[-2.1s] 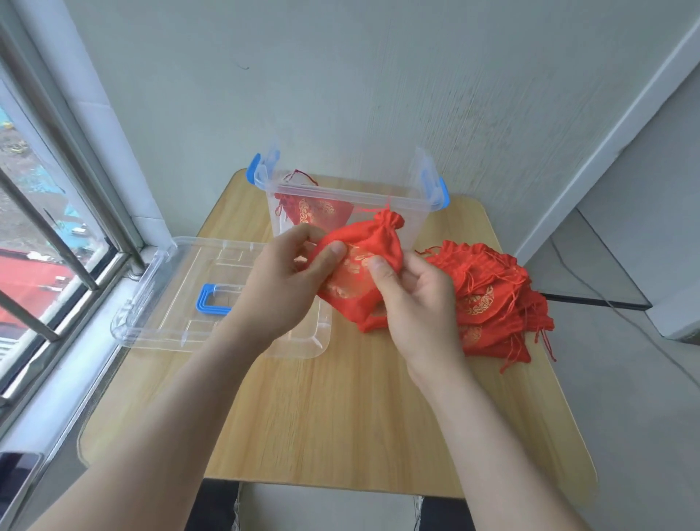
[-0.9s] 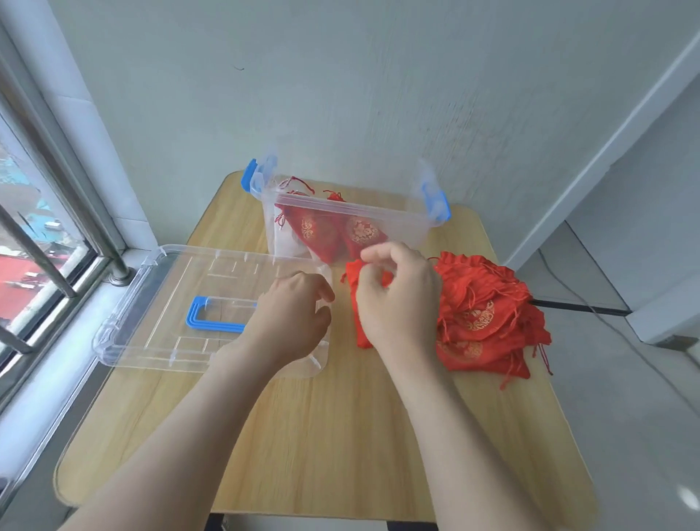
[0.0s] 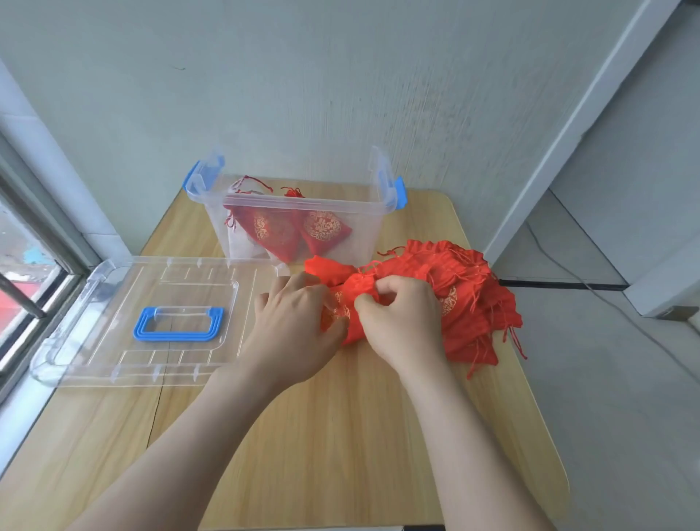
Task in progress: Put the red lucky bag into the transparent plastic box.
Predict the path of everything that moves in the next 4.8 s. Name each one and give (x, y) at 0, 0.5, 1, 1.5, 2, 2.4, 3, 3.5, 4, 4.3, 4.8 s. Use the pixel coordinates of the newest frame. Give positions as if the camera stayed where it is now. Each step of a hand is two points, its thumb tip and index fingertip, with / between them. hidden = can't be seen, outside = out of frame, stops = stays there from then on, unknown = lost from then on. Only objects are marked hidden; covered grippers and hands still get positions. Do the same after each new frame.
red drawstring lucky bag with gold emblem: (348, 304) (335, 299) (324, 298) (328, 300) (316, 295) (313, 298) (333, 306) (323, 303) (325, 302) (317, 303) (321, 292)
left hand: (347, 313)/(338, 309) (319, 254)/(330, 245) (292, 248)/(313, 257) (291, 256)/(308, 267) (266, 258)/(279, 260) (253, 267)/(261, 267) (291, 234)/(306, 248) (242, 249)/(254, 252) (234, 232)/(253, 243) stops
right hand: (363, 296)/(362, 305) (351, 270)/(335, 263) (364, 267)/(361, 251) (361, 275)/(363, 251) (389, 258)/(371, 251) (403, 256)/(392, 242) (337, 277)/(339, 261) (321, 294)/(326, 280) (347, 287)/(344, 288) (362, 281)/(354, 289) (390, 253)/(393, 250)

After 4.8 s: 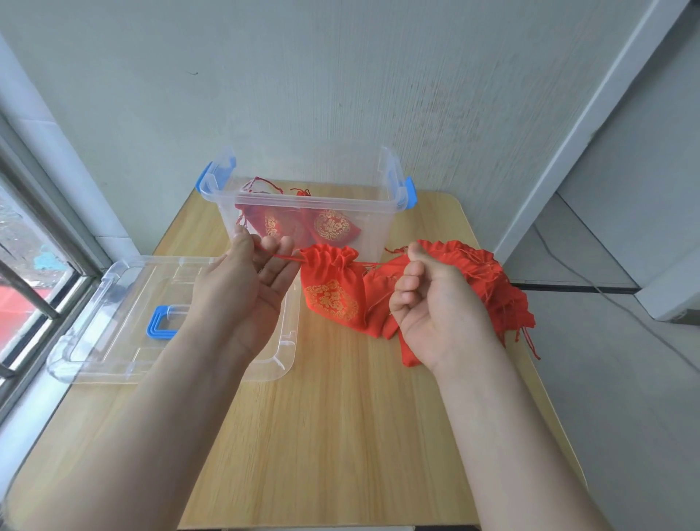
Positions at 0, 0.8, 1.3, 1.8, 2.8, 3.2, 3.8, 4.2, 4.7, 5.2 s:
red drawstring lucky bag with gold emblem: (334, 289) (329, 306) (329, 301) (329, 305) (327, 305) (315, 310) (323, 313) (323, 320) (320, 329) (316, 328)
left hand: (245, 226)/(264, 240) (266, 252)/(291, 236) (289, 256)/(302, 234) (292, 249)/(307, 235) (275, 239)/(298, 237) (269, 237)/(292, 233) (307, 264)/(326, 267) (316, 275)/(333, 284) (328, 292)/(336, 307) (331, 291)/(341, 312)
right hand: (402, 251)/(405, 248) (389, 266)/(390, 264) (354, 279)/(348, 297) (347, 265)/(352, 305) (332, 275)/(336, 256) (327, 283)/(332, 269) (343, 303)/(347, 290) (340, 320)/(340, 327) (381, 279)/(365, 278) (367, 261)/(376, 244)

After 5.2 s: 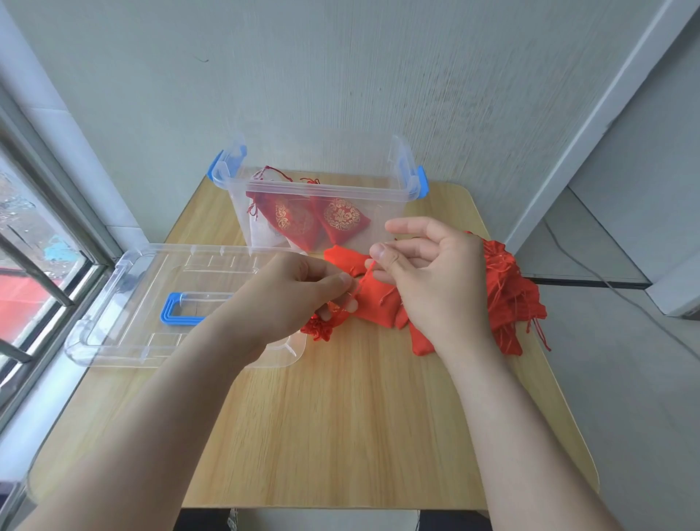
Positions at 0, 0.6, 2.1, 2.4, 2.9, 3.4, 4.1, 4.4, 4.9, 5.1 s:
red drawstring lucky bag with gold emblem: (328, 315) (330, 318) (337, 312) (331, 297) (344, 295) (343, 290) (326, 296) (324, 302) (317, 303) (314, 308)
left hand: (344, 278)/(353, 300) (341, 279)/(356, 307) (333, 320)/(337, 288) (317, 299)/(315, 286) (321, 282)/(348, 274) (344, 270)/(340, 276) (259, 275)/(260, 276) (259, 293)/(253, 313) (312, 321)/(295, 337) (308, 334)/(299, 342)
right hand: (380, 249)/(389, 232) (365, 261)/(348, 247) (347, 288)/(337, 286) (353, 287)/(347, 295) (366, 286)/(356, 300) (360, 269)/(351, 287) (362, 329)/(387, 345) (358, 331)/(356, 347) (329, 336)/(322, 327) (326, 342)/(317, 337)

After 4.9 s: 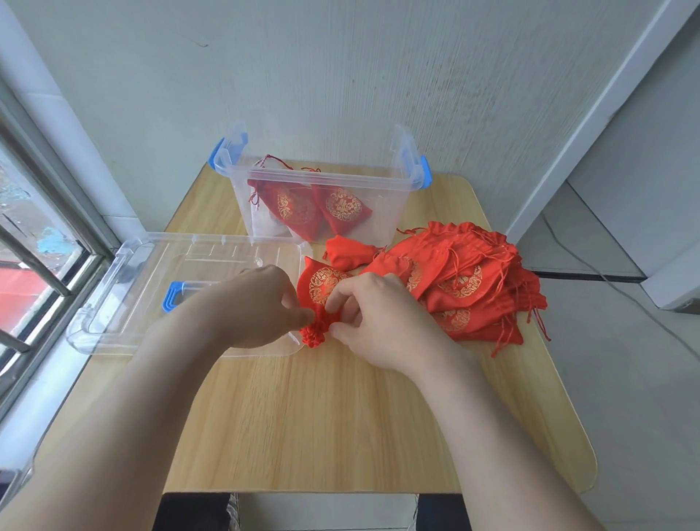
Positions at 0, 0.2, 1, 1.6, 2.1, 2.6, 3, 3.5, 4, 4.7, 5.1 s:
red drawstring lucky bag with gold emblem: (320, 292) (318, 297) (330, 289) (325, 286) (333, 286) (332, 286) (332, 292) (332, 292) (331, 287) (333, 291) (339, 299)
left hand: (316, 309)/(298, 326) (312, 323)/(303, 331) (314, 307)/(308, 321) (324, 301)/(301, 311) (328, 295)/(309, 313) (338, 290)/(311, 304) (343, 273)/(328, 309) (345, 277)/(333, 312) (344, 293)/(329, 315) (346, 286)/(328, 304) (343, 298)/(334, 309)
right hand: (333, 324)/(325, 316) (330, 330)/(320, 325) (363, 294)/(339, 307) (348, 300)/(332, 299) (329, 305)/(337, 300) (329, 308)/(339, 317) (361, 302)/(334, 310) (329, 304)/(327, 294) (336, 299)/(336, 303) (343, 293)/(346, 300) (349, 293)/(352, 302)

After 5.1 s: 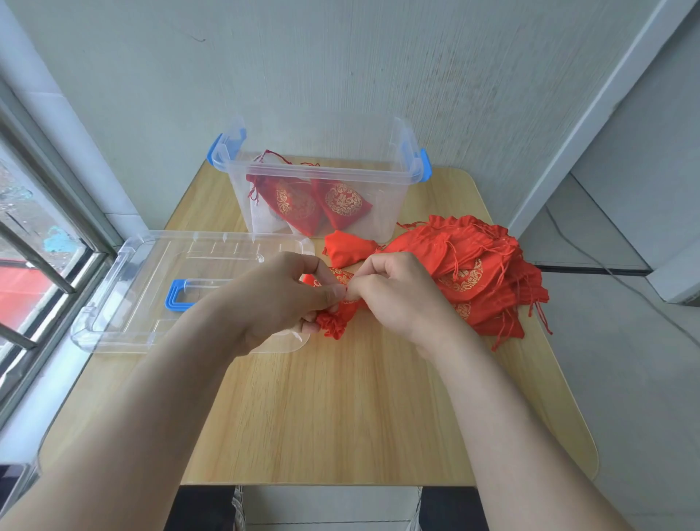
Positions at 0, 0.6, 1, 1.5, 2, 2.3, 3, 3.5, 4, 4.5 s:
left hand: (342, 293)/(333, 304) (329, 301)/(329, 314) (339, 297)/(334, 316) (343, 275)/(334, 296) (350, 285)/(343, 302) (353, 289)/(348, 303) (345, 278)/(335, 299) (342, 271)/(337, 291) (343, 266)/(338, 290) (345, 273)/(344, 283)
right hand: (348, 288)/(352, 297) (357, 290)/(346, 290) (346, 288)/(342, 295) (349, 280)/(349, 291) (362, 278)/(345, 272) (360, 276)/(347, 269) (365, 255)/(366, 243) (348, 279)/(351, 268) (349, 285)/(346, 271) (355, 273)/(338, 277)

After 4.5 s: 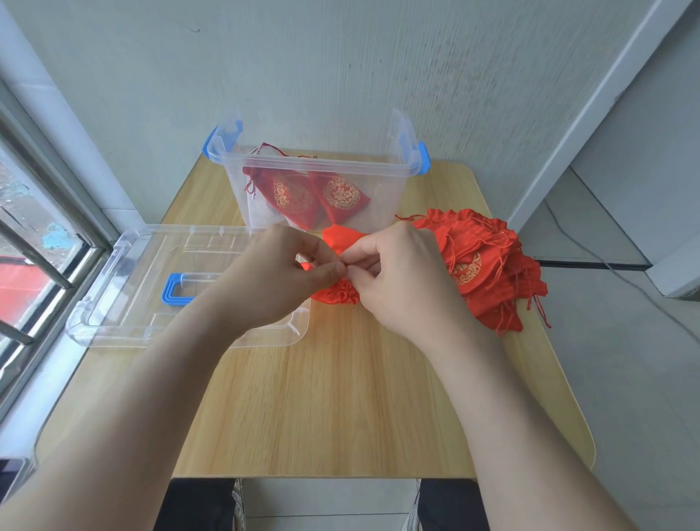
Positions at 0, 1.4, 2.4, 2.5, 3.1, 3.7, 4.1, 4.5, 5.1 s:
red drawstring lucky bag with gold emblem: (334, 286) (337, 271) (337, 277) (338, 278) (336, 276) (339, 273) (334, 274) (332, 268) (334, 236)
left hand: (342, 266)/(341, 276) (343, 266)/(341, 271) (353, 245)/(339, 270) (340, 239)/(332, 264) (336, 246)/(328, 270) (330, 255)/(321, 278) (328, 264)/(328, 260) (302, 259)/(327, 251) (316, 219)/(311, 229)
right hand: (352, 266)/(335, 270) (349, 279)/(346, 273) (347, 273)/(340, 270) (345, 273)/(341, 269) (351, 276)/(355, 256) (358, 284)/(360, 285) (355, 292)/(358, 288) (351, 267)/(356, 268) (345, 225)/(346, 238)

